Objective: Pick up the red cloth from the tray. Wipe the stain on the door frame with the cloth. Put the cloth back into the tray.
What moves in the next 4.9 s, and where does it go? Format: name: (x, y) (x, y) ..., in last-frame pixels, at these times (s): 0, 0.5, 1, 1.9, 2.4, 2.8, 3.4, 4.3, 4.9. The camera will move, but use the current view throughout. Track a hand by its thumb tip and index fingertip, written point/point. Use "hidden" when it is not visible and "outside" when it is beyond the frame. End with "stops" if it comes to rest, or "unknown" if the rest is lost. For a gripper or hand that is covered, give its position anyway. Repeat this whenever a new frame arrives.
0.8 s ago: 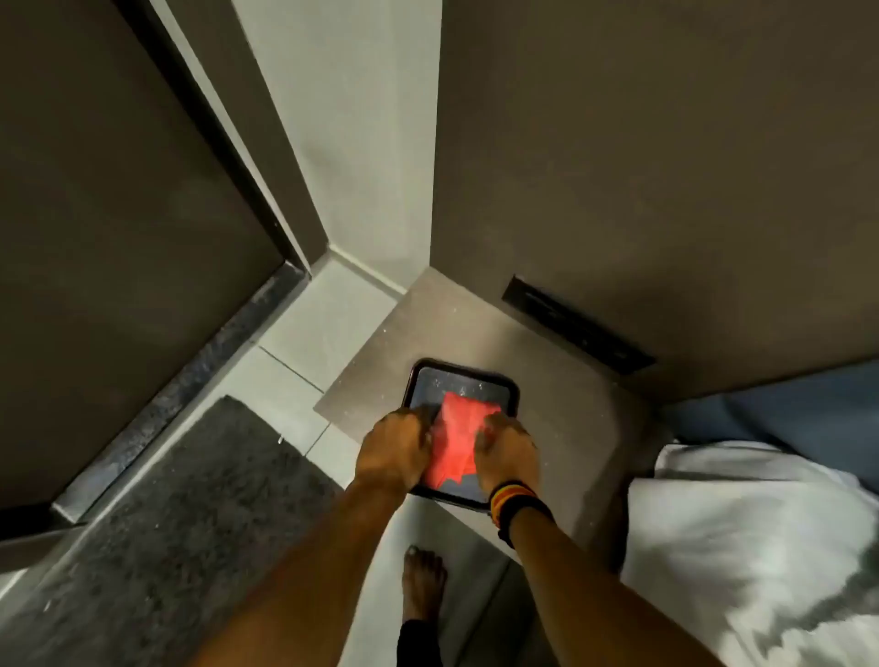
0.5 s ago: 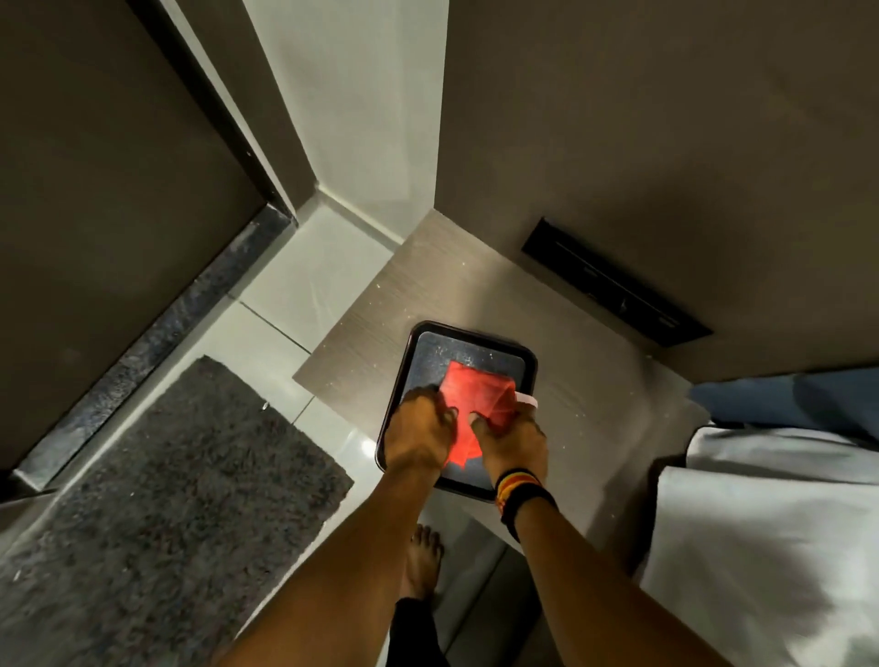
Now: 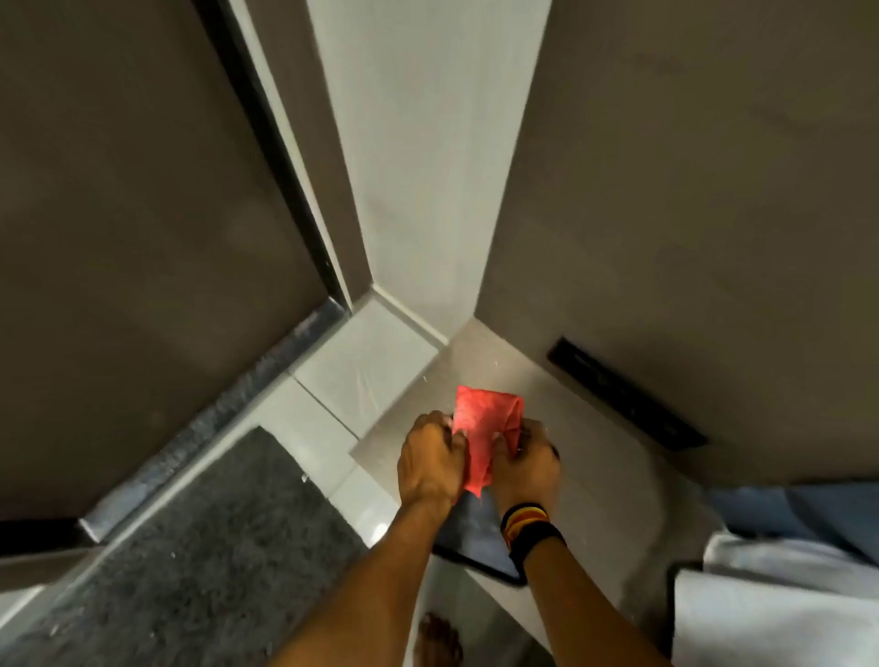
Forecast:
red cloth: (485, 428) outside hidden hidden hidden hidden hidden hidden hidden
left hand: (458, 431)/(454, 433) outside unknown
right hand: (504, 438)/(509, 435) outside unknown

